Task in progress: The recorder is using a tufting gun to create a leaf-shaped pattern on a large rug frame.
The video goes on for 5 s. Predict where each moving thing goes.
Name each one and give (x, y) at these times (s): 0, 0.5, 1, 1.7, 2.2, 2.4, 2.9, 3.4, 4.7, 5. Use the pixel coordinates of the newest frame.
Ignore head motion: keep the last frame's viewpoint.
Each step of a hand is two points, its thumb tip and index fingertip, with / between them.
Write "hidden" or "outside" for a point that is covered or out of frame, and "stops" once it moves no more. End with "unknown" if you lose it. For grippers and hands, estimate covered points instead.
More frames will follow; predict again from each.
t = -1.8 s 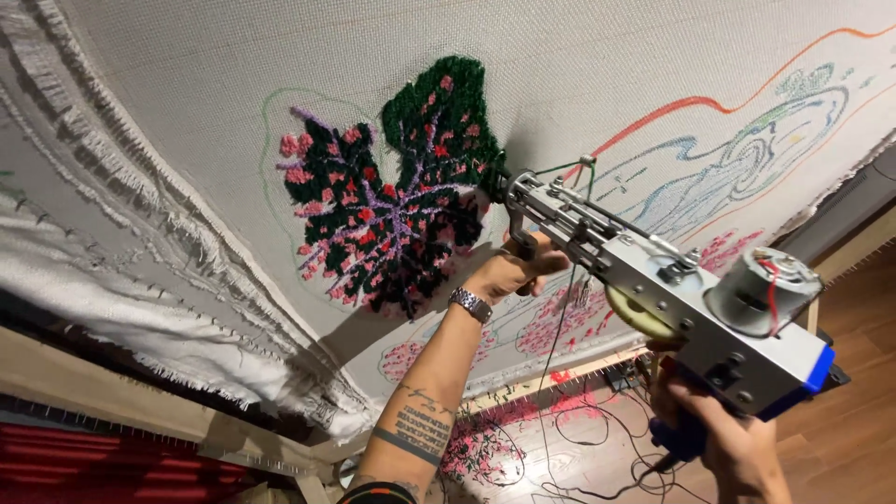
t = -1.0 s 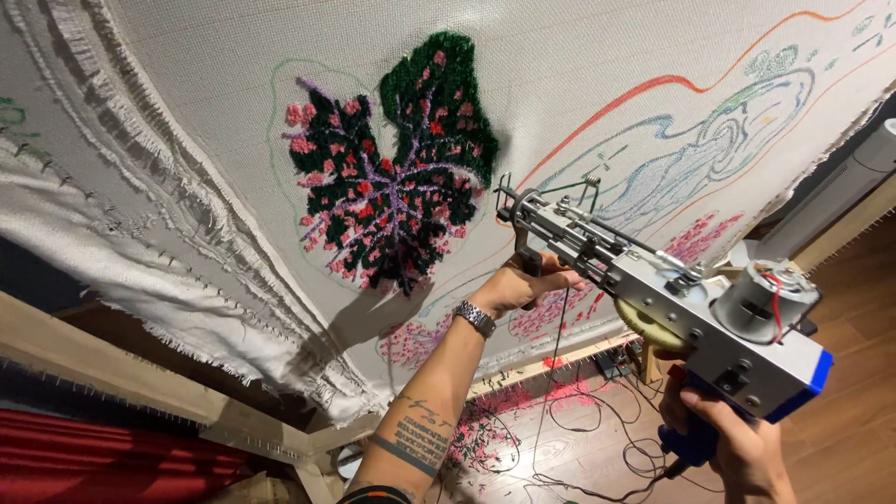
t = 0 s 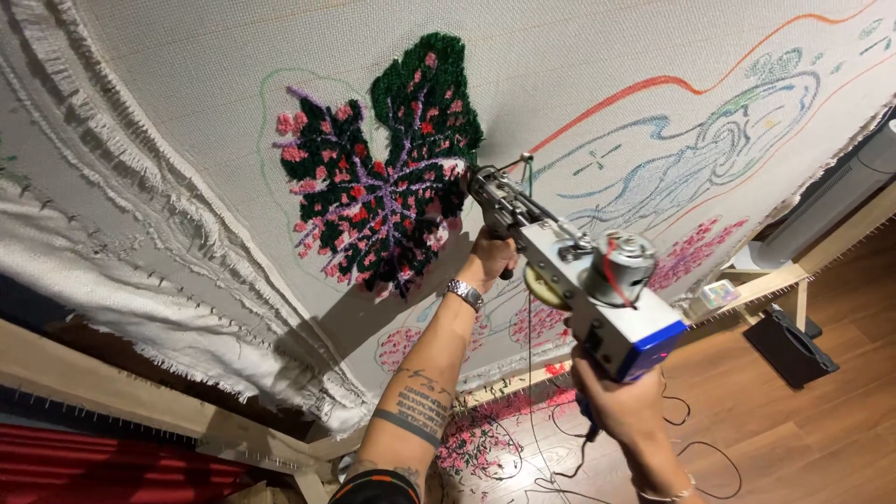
silver and blue tufting gun: (581, 283) (568, 283) (577, 283) (656, 286) (702, 321) (652, 323) (477, 353) (467, 379) (479, 426) (480, 430)
dark green yarn strand: (531, 319) (517, 323) (523, 326) (562, 298) (568, 330) (529, 355) (420, 411) (415, 427) (447, 482) (450, 488)
left hand: (523, 239)/(518, 243) (515, 226)/(510, 234) (517, 225)/(508, 228) (552, 253)/(546, 252) (574, 293)/(579, 283) (526, 304)/(532, 287) (393, 376)/(403, 388) (382, 400)/(399, 418) (400, 459)/(410, 462) (402, 468)/(403, 461)
right hand: (575, 357)/(587, 336) (559, 353)/(566, 337) (564, 357)/(569, 331) (654, 366)/(655, 345) (712, 416)/(693, 391) (680, 408)/(675, 390) (514, 232)/(516, 232) (494, 199)/(499, 204) (535, 174)/(535, 165) (533, 170)/(541, 163)

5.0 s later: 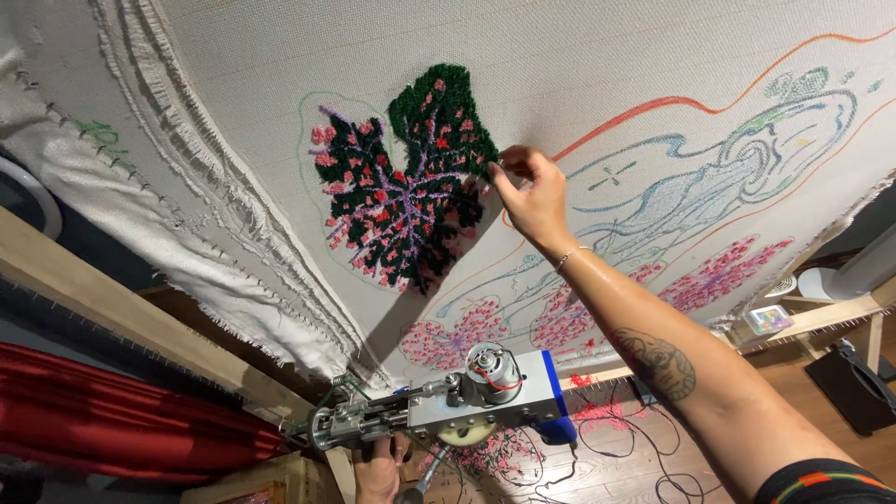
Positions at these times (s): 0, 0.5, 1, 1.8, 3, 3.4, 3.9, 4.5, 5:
silver and blue tufting gun: (459, 403) (460, 403) (458, 409) (459, 428) (451, 479) (458, 483) (456, 481) (446, 474) (443, 468)
dark green yarn strand: (424, 448) (426, 450) (426, 458) (426, 478) outside outside outside outside outside
left hand: (385, 423)/(387, 418) (383, 421)/(387, 419) (380, 428)/(389, 435) (380, 449)/(390, 458) outside/(382, 500) outside outside (380, 501)/(382, 491) (376, 498)/(381, 488)
right hand: (496, 166)/(505, 160) (493, 155)/(503, 150) (504, 163)/(508, 161) (512, 202)/(513, 198) (503, 242)/(513, 237) (491, 234)/(497, 228) (485, 201)/(496, 199) (458, 198)/(466, 194) (468, 221)/(480, 218)

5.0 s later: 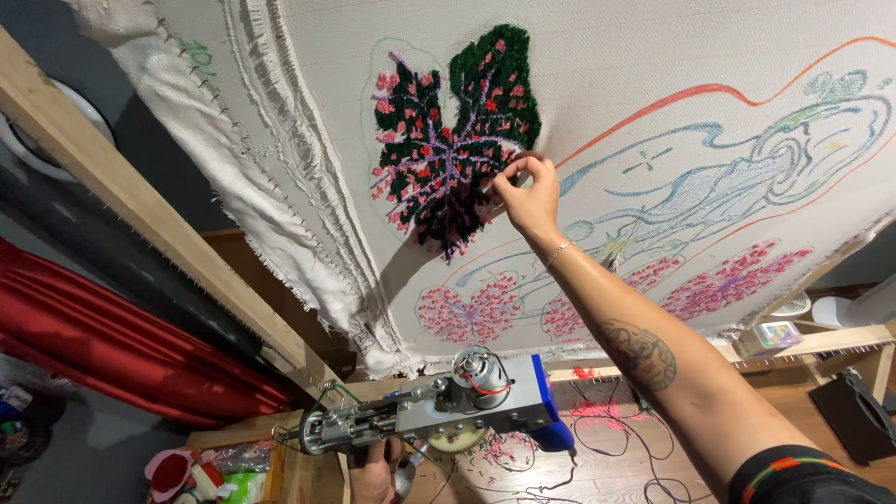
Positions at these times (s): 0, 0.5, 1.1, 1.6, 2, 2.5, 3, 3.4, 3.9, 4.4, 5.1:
silver and blue tufting gun: (445, 410) (504, 324) (630, 293) (550, 290) (433, 257) (464, 286) (472, 303) (527, 284) (583, 264) (606, 265) (631, 262)
dark green yarn strand: (426, 459) (450, 411) (524, 382) (651, 472) outside (655, 469) (575, 404) (500, 344) (508, 325) (511, 296) (520, 287)
left hand: (381, 426)/(386, 419) (425, 352)/(429, 364) (524, 302)/(539, 316) (516, 306)/(516, 304) (505, 294)/(508, 291) (478, 300)/(484, 294) (459, 305)/(465, 299) (467, 290)/(469, 298) (509, 267)/(517, 278) (529, 259)/(526, 270) (547, 242)/(544, 238)
right hand: (501, 178)/(512, 177) (597, 259)/(562, 266) (611, 363)/(586, 341) (635, 428)/(644, 428) (770, 490)/outside unknown

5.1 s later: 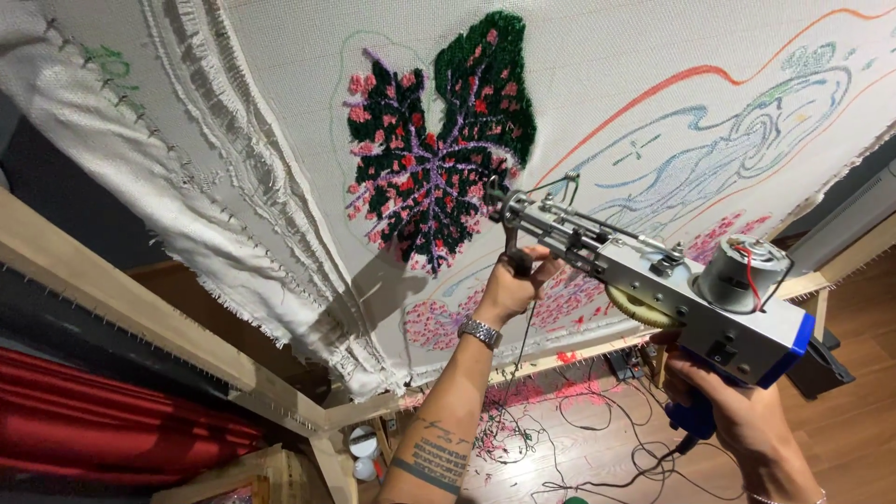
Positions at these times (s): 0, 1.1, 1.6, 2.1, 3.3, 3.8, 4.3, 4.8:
silver and blue tufting gun: (665, 287) (640, 263) (569, 248) (577, 256) (612, 256) (679, 276) (661, 269) (637, 254)
dark green yarn strand: (529, 322) (532, 298) (510, 286) (517, 291) (544, 280) (549, 295) (540, 299) (537, 285)
left hand: (555, 265)/(549, 259) (535, 228)/(534, 230) (495, 213)/(489, 216) (477, 211)/(460, 203) (506, 224)/(502, 211) (568, 244)/(573, 249) (562, 251)/(557, 256) (555, 235)/(548, 237)
right hand: (680, 366)/(678, 357) (644, 336)/(639, 320) (582, 311)/(594, 283) (568, 327)/(568, 307) (609, 333)/(610, 319) (681, 359)/(684, 347) (665, 345)/(665, 329) (641, 328)/(639, 308)

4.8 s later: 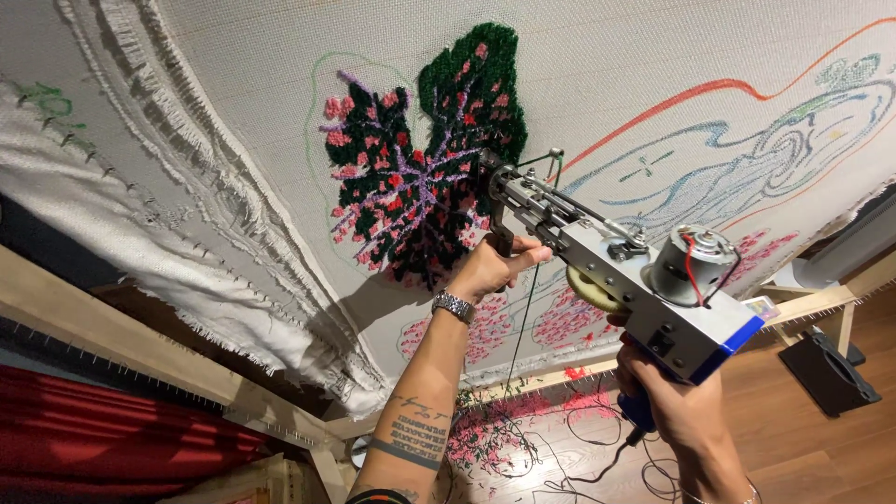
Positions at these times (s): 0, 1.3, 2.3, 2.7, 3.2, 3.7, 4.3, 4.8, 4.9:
silver and blue tufting gun: (630, 277) (603, 270) (662, 294) (638, 275) (597, 267) (602, 265) (662, 290) (669, 296) (663, 288)
dark green yarn strand: (528, 305) (529, 292) (534, 319) (525, 312) (519, 296) (529, 291) (536, 307) (541, 318) (539, 318)
left hand: (546, 255)/(541, 255) (530, 226)/(523, 217) (560, 276)/(547, 276) (551, 262)/(537, 267) (531, 233)/(527, 232) (532, 230)/(529, 215) (547, 258)/(555, 248) (565, 272)/(566, 275) (561, 271)/(561, 275)
right hand: (631, 358)/(630, 336) (597, 344)/(597, 320) (673, 385)/(678, 364) (649, 360)/(644, 330) (592, 347)/(599, 327) (591, 345)/(595, 322) (661, 372)/(663, 357) (674, 385)/(674, 359) (664, 380)/(658, 349)

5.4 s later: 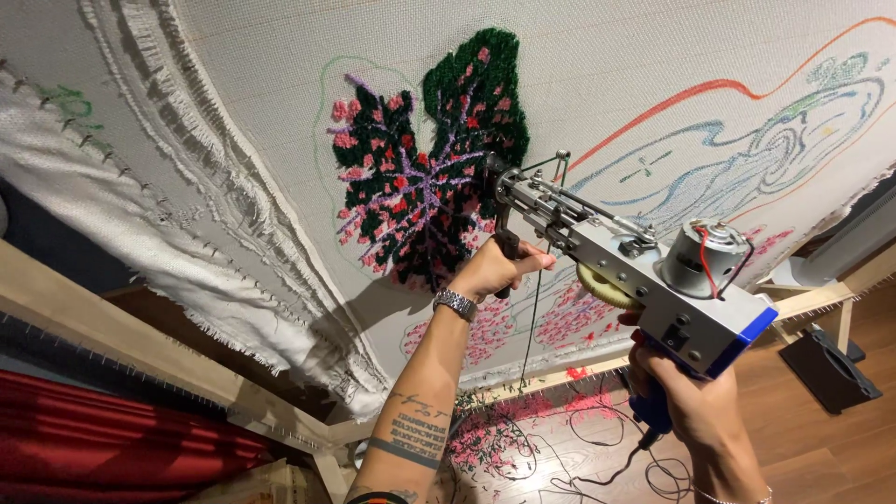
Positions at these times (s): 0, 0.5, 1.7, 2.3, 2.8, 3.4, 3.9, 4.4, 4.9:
silver and blue tufting gun: (637, 273) (591, 268) (651, 289) (645, 292) (626, 273) (584, 273) (587, 278) (599, 277) (662, 297)
dark green yarn strand: (535, 311) (519, 296) (537, 310) (535, 318) (529, 306) (523, 303) (520, 305) (529, 312) (548, 315)
left hand: (550, 259)/(548, 265) (521, 236)/(518, 240) (539, 269)/(552, 251) (556, 270)/(549, 280) (549, 257)/(541, 264) (518, 238)/(505, 254) (516, 237)/(519, 231) (524, 233)/(530, 225) (562, 262)/(559, 266)
right hand: (642, 355)/(636, 325) (589, 346)/(593, 326) (656, 374)/(657, 354) (659, 377)/(657, 356) (643, 353)/(637, 330) (584, 351)/(589, 334) (579, 347)/(576, 334) (594, 352)/(590, 331) (671, 380)/(671, 357)

